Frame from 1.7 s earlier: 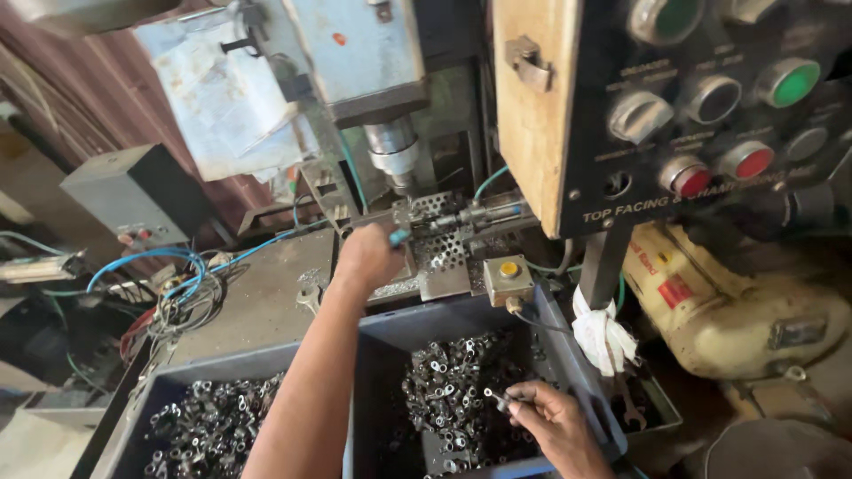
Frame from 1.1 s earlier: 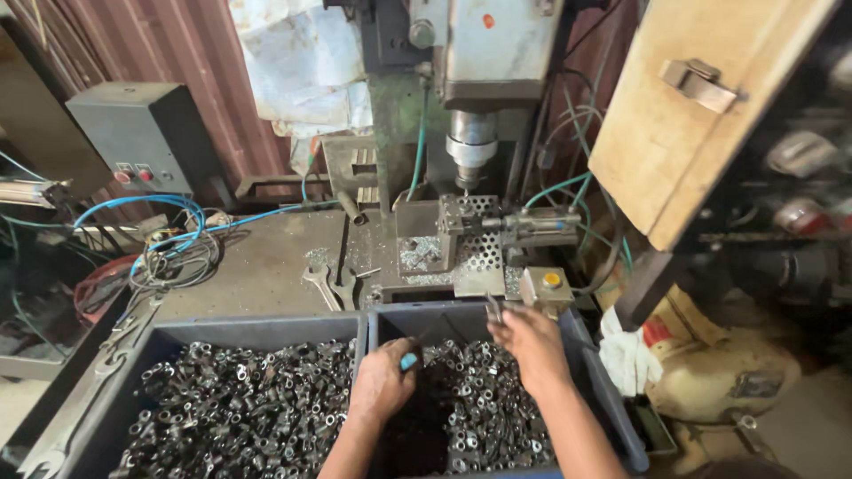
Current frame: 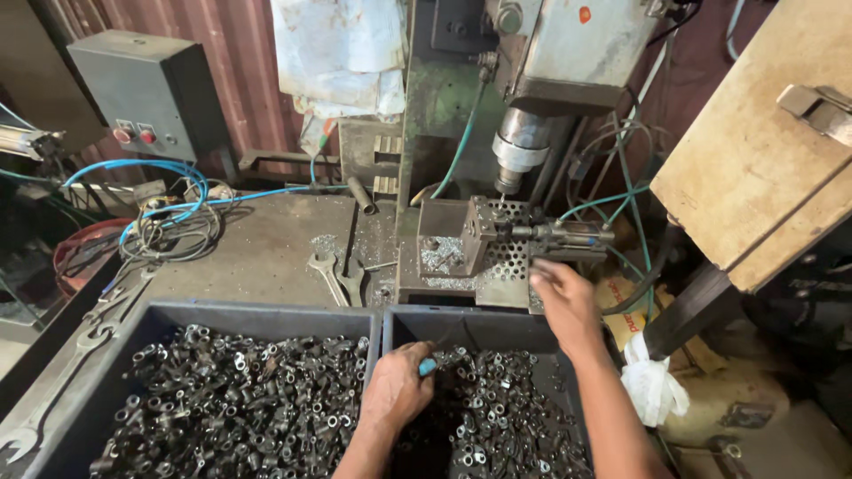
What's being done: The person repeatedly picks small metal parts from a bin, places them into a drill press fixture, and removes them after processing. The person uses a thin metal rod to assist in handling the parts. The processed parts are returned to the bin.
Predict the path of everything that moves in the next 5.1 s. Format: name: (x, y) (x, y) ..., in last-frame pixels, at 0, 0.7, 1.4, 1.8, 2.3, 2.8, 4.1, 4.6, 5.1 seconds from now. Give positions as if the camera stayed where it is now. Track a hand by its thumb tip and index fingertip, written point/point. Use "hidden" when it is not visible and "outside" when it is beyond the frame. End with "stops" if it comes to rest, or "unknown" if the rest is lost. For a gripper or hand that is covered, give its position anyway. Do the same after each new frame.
thin metal rod with teal handle: (439, 357) (432, 341) (289, 334) (292, 340) (303, 330) (205, 365) (400, 379) (480, 261) (489, 243)
small dark metal eyelet part: hidden hidden hidden hidden hidden (271, 381) (559, 426) (583, 405) (573, 416)
left hand: (427, 367)/(433, 346) (424, 355)/(424, 335) (289, 379)/(292, 378) (294, 385)/(294, 387) (299, 379)/(297, 378) (273, 393)/(268, 389) (415, 409)/(400, 365) (460, 272)/(465, 260) (470, 243)/(464, 248)
right hand: (536, 277)/(538, 259) (559, 376)/(581, 340) (594, 426)/(605, 400) (615, 427)/(624, 402) (586, 423)/(610, 393) (566, 457)/(605, 387) (532, 430)/(533, 400) (569, 416)/(574, 398) (567, 430)/(567, 416)

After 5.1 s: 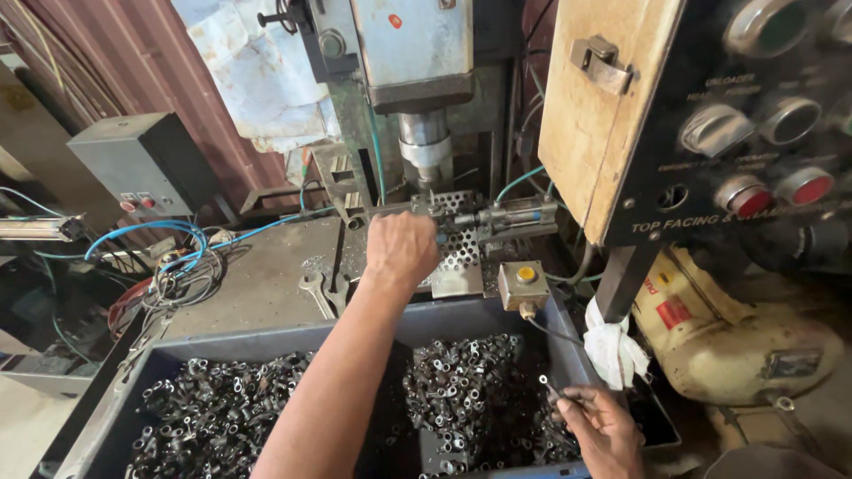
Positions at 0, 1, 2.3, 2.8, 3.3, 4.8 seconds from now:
thin metal rod with teal handle: (441, 237) (403, 342) (402, 339) (393, 324) (309, 359) (251, 370)
small dark metal eyelet part: (555, 391) (471, 257) (445, 221) stops
left hand: (421, 241)/(418, 246) (399, 354)/(397, 342) (398, 352)/(395, 337) (391, 345)/(389, 326) (309, 397)/(311, 401) (299, 399)/(301, 392)
right hand: (565, 406)/(565, 392) (481, 257)/(484, 254) (484, 302)/(505, 229) (512, 404)/(517, 354) (515, 415)/(525, 380) (507, 400)/(514, 370)

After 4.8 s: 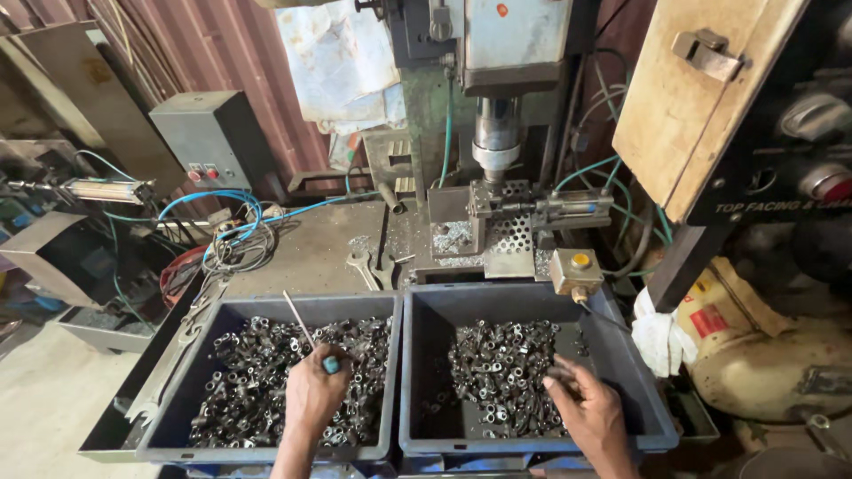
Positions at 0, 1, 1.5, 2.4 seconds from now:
thin metal rod with teal handle: (309, 333) (470, 252) (496, 210) (481, 267)
small dark metal eyelet part: (349, 357) (551, 379) (557, 375) (555, 364)
left hand: (351, 363)/(351, 358) (460, 266)/(465, 251) (475, 221)/(472, 228) (479, 275)/(481, 259)
right hand: (548, 384)/(555, 357) (539, 388)/(543, 379) (555, 388)/(558, 366) (558, 378)/(563, 363)

